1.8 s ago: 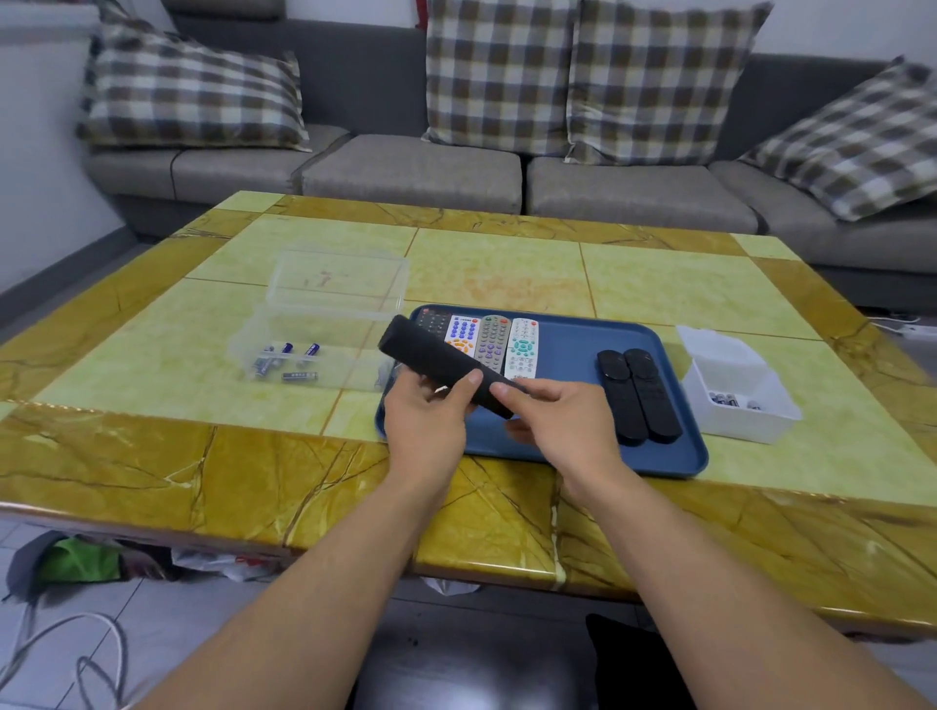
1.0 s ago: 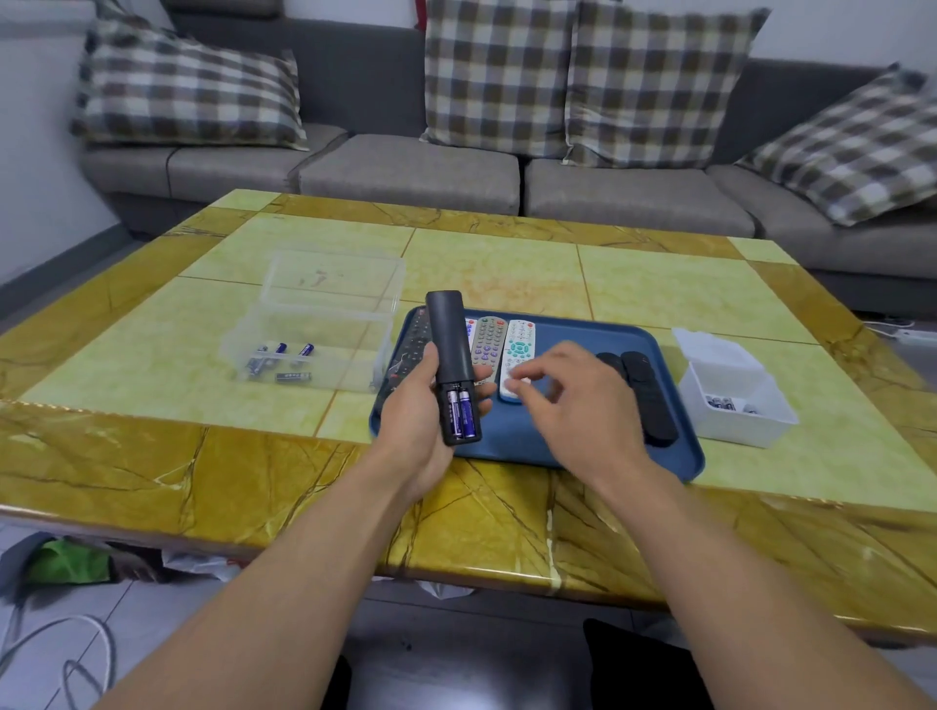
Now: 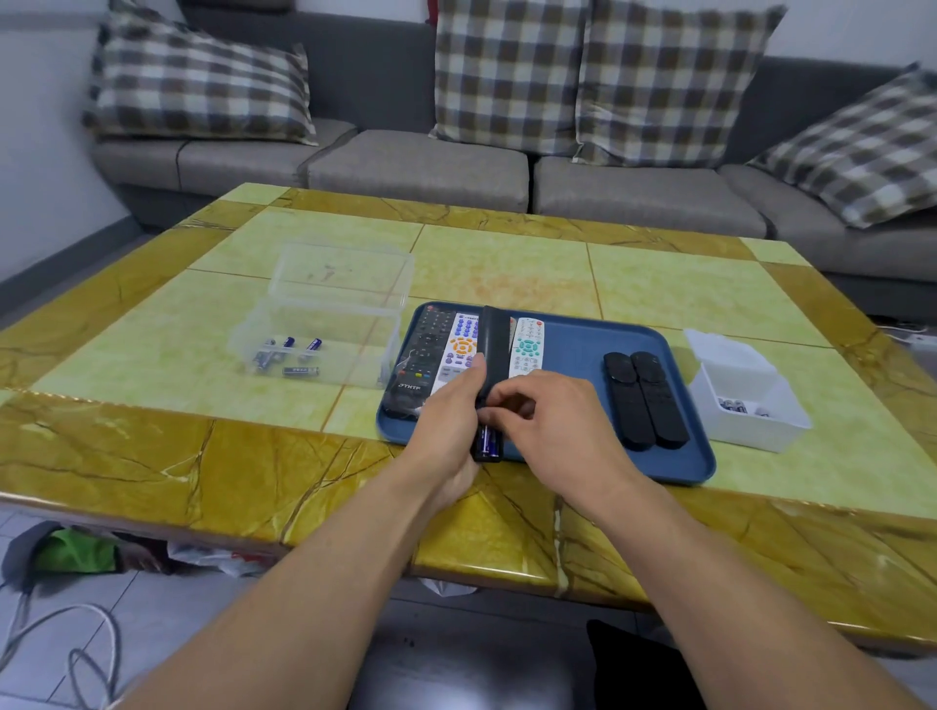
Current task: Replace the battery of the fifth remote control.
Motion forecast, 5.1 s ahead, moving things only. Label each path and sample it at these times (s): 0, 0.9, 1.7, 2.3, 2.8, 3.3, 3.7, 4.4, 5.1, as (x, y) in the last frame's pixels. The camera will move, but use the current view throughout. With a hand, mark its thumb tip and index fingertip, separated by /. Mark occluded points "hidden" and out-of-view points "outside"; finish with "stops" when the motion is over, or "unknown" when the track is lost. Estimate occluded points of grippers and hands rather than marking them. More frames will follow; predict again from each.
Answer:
flat black remote control: (493, 366) (492, 364) (492, 363) (476, 364) (492, 377) (490, 378) (490, 386) (493, 387) (500, 384)
purple battery: (485, 441) (488, 434) (485, 434) (557, 408) hidden hidden hidden hidden (674, 365)
purple battery: (495, 442) (497, 436) (488, 423) (481, 412) (485, 415) (482, 428) (480, 438) (576, 405) (681, 368)
left hand: (481, 360)/(516, 373) (484, 350)/(510, 361) (483, 359)/(508, 365) (466, 337)/(496, 361) (478, 357)/(510, 379) (480, 368)/(509, 377) (480, 371)/(516, 379) (488, 376)/(515, 385) (493, 357)/(518, 382)
right hand: (479, 408)/(485, 410) (484, 406)/(495, 408) (480, 401)/(492, 409) (548, 393)/(518, 375) (481, 438)/(469, 426) (482, 448)/(472, 444) (486, 438)/(467, 424) (485, 454)/(474, 454) (665, 328)/(654, 341)

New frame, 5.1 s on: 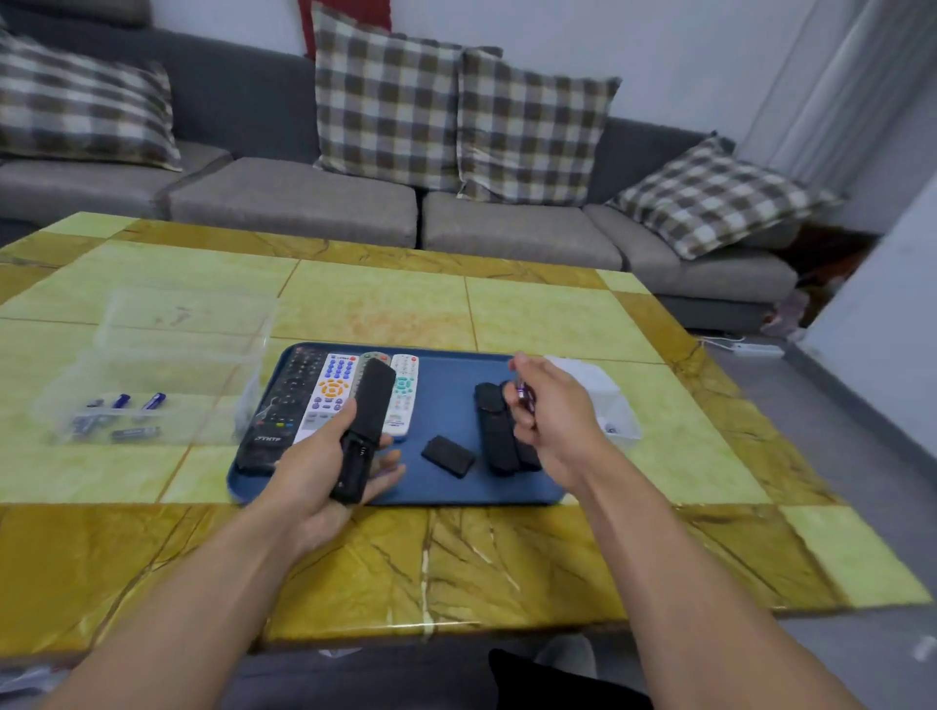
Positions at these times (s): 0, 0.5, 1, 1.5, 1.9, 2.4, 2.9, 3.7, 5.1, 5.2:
flat black remote control: (365, 427) (376, 421) (378, 422) (320, 412) (62, 401) outside (1, 423) (293, 405) (368, 416) (371, 417)
purple battery: (135, 433) (135, 433) (135, 433) (135, 433) hidden hidden hidden (353, 430) (368, 457) (355, 462)
purple battery: (154, 401) (154, 401) (154, 401) (154, 401) hidden hidden hidden (380, 412) (408, 447) (409, 445)
left hand: (355, 401)/(385, 423) (370, 392)/(397, 413) (373, 394)/(397, 413) (293, 403)/(330, 407) (28, 403)/(100, 395) outside/(21, 408) outside/(23, 416) (348, 410)/(340, 403) (353, 401)/(397, 421) (351, 406)/(400, 422)
right hand: (513, 362)/(504, 375) (584, 406)/(592, 408) (582, 433)/(587, 436) (512, 329)/(504, 330) (195, 376)/(172, 368) (185, 397)/(155, 412) (154, 404)/(146, 414) (367, 431)/(374, 425) (359, 471)/(357, 443) (360, 470)/(368, 440)

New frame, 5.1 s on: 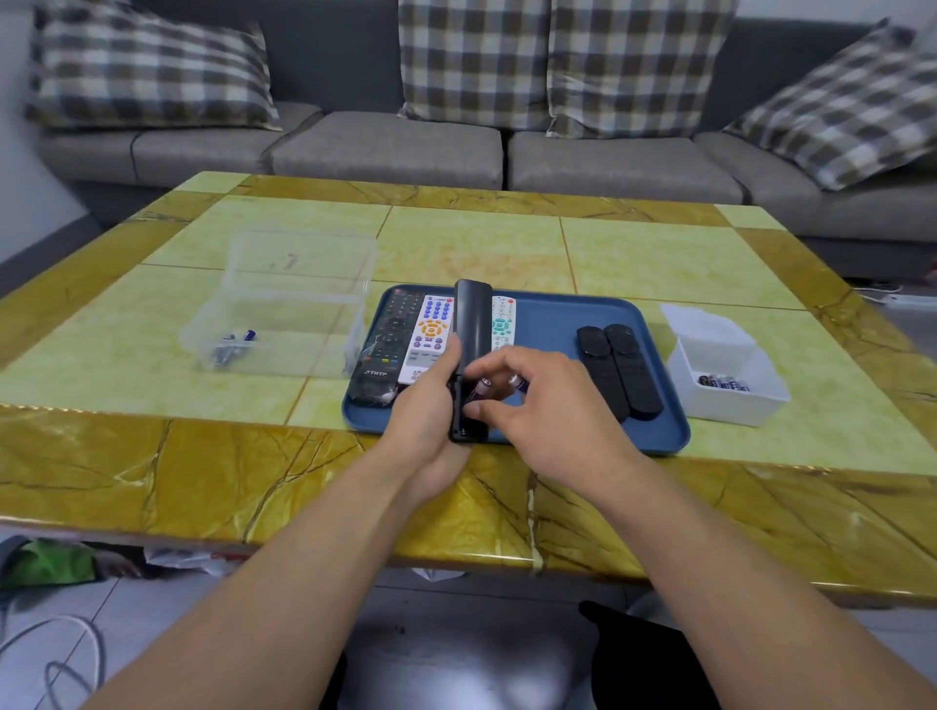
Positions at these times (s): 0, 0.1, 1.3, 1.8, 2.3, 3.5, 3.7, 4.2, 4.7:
flat black remote control: (471, 353) (475, 354) (444, 358) (428, 353) (453, 356) (453, 342) (456, 343) (413, 350) (422, 337)
short black battery cover: (547, 397) (547, 397) (547, 397) (547, 397) (547, 397) (547, 397) (547, 397) (547, 397) (530, 362)
purple battery: (479, 389) (466, 393) (439, 407) (433, 398) (460, 399) (459, 390) (460, 389) (430, 378) (444, 390)
purple battery: (518, 382) (520, 380) hidden (500, 399) (500, 387) (473, 388) (474, 388) (442, 374) (454, 386)
left hand: (457, 336)/(500, 359) (455, 341)/(504, 360) (424, 343)/(469, 361) (410, 336)/(442, 337) (432, 339)/(470, 348) (435, 334)/(481, 336) (439, 334)/(480, 336) (456, 384)/(450, 360) (443, 361)/(446, 339)
right hand: (466, 405)/(464, 377) (467, 404)/(476, 373) (454, 397)/(425, 376) (486, 407)/(464, 385) (483, 388)/(481, 380) (459, 419)/(491, 405) (459, 417)/(499, 409) (553, 395)/(561, 360) (530, 376)/(532, 344)

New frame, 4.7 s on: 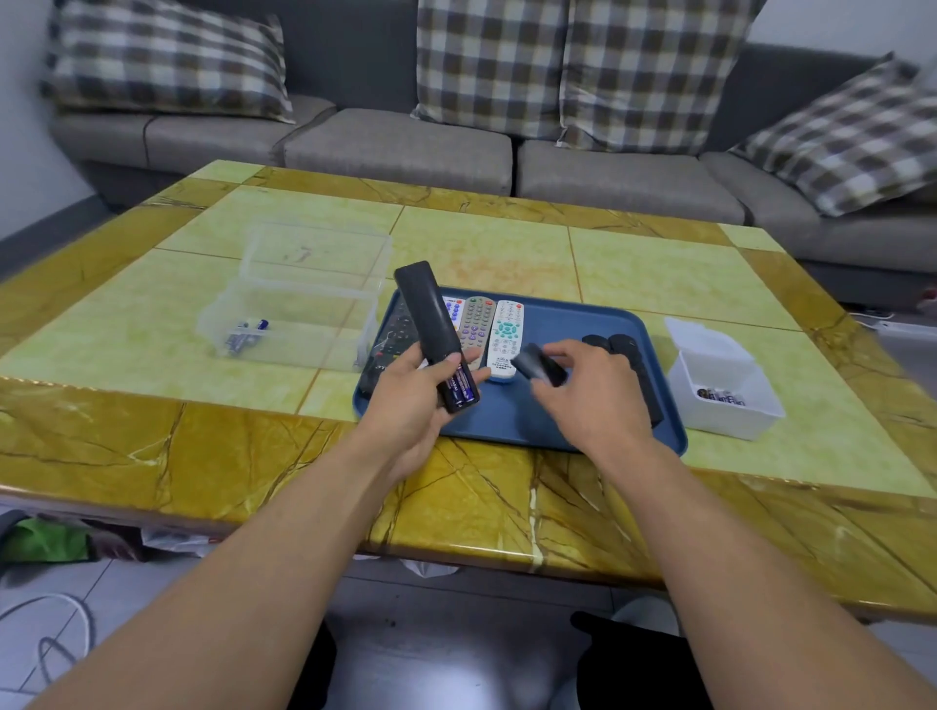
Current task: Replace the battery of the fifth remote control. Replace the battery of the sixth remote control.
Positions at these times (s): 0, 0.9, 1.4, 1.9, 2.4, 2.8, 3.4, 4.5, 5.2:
flat black remote control: (436, 335) (448, 331) (445, 334) (456, 341) (459, 348) (542, 326) (542, 335) stops
short black battery cover: (539, 366) (479, 387) (472, 388) (475, 388) (473, 394) hidden hidden hidden hidden
rounded black remote control: (594, 344) (594, 344) (594, 344) (594, 344) (594, 344) (594, 344) (594, 344) (605, 357) (517, 296)
left hand: (455, 360)/(458, 339) (476, 360)/(460, 320) (477, 359)/(462, 313) (476, 361)/(473, 321) (470, 369)/(466, 350) (483, 352)/(476, 312) (484, 398)/(468, 348) (492, 395)/(500, 352) (483, 339)/(479, 329)
right hand: (538, 379)/(541, 348) (484, 382)/(495, 383) (481, 384)/(484, 387) (481, 387)/(480, 399) (459, 406)/(485, 374) (535, 350)/(535, 340) (496, 369)/(499, 335) (576, 409)/(576, 373) (511, 356)/(515, 357)

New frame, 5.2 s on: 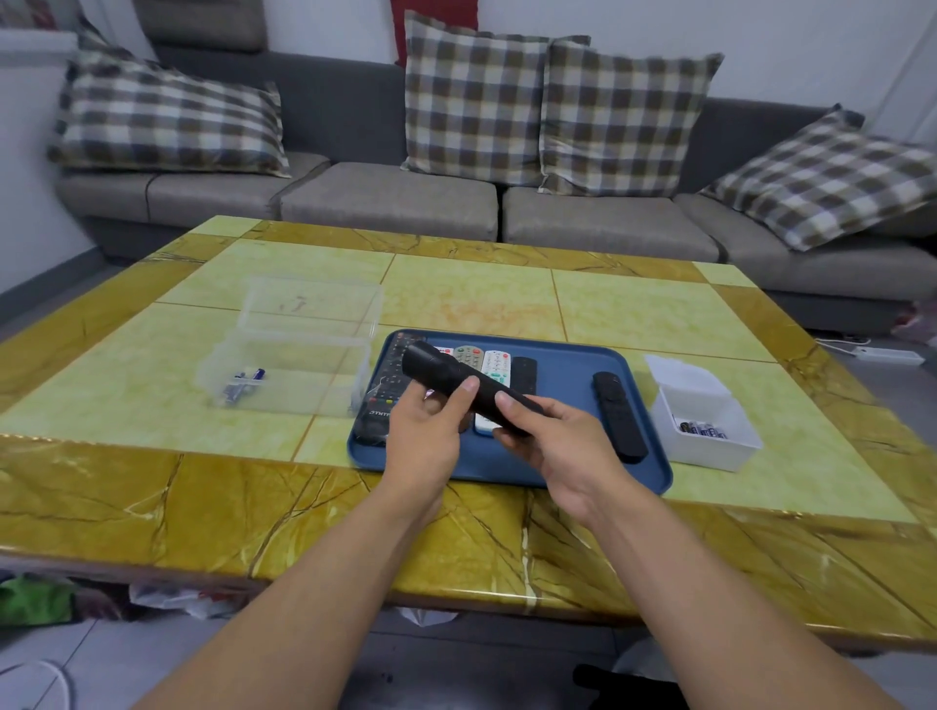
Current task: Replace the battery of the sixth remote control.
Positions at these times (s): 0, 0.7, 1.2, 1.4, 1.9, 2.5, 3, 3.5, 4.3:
rounded black remote control: (471, 386) (454, 389) (449, 394) (452, 397) (475, 427) (473, 410) (456, 415) (415, 409) (442, 402)
long black battery cover: (511, 410) (496, 410) (494, 415) (500, 406) (515, 418) (512, 409) (492, 439) (571, 401) (575, 430)
left hand: (471, 383)/(467, 373) (441, 375)/(443, 368) (448, 386)/(445, 376) (453, 388)/(442, 376) (475, 441)/(471, 409) (465, 412)/(450, 386) (458, 398)/(466, 387) (412, 383)/(427, 389) (433, 382)/(468, 397)
right hand: (498, 400)/(502, 400) (484, 397)/(481, 397) (485, 403)/(485, 407) (492, 395)/(492, 398) (503, 422)/(507, 410) (512, 403)/(522, 390) (480, 463)/(489, 424) (559, 413)/(599, 397) (450, 449)/(447, 419)

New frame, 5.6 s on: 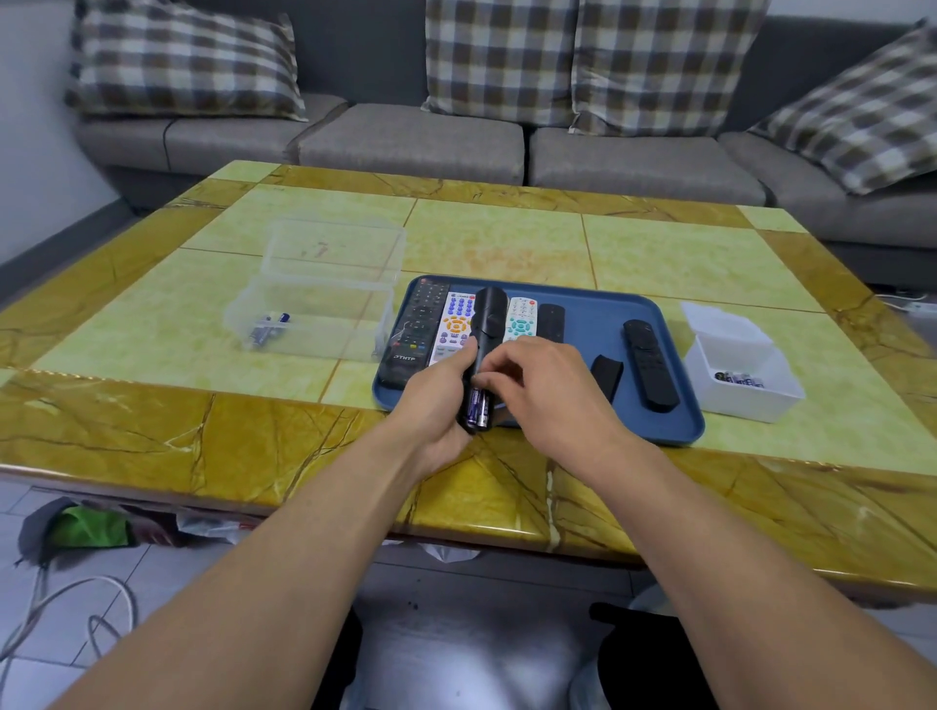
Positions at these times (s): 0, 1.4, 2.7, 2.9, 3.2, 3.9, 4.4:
rounded black remote control: (483, 356) (487, 353) (480, 356) (479, 355) (509, 352) (509, 348) (481, 333)
pair of purple batteries: (477, 407) (466, 404) (469, 380) (589, 350) (726, 335) hidden hidden
left hand: (473, 344)/(507, 351) (476, 343)/(502, 351) (468, 354)/(499, 363) (466, 340)/(494, 352) (496, 336)/(520, 348) (496, 332)/(520, 346) (462, 325)/(494, 337)
right hand: (479, 373)/(479, 381) (464, 403)/(453, 398) (473, 386)/(460, 381) (582, 310)/(565, 311) (717, 327)/(701, 329) (734, 369)/(730, 369) (715, 308)/(708, 312)

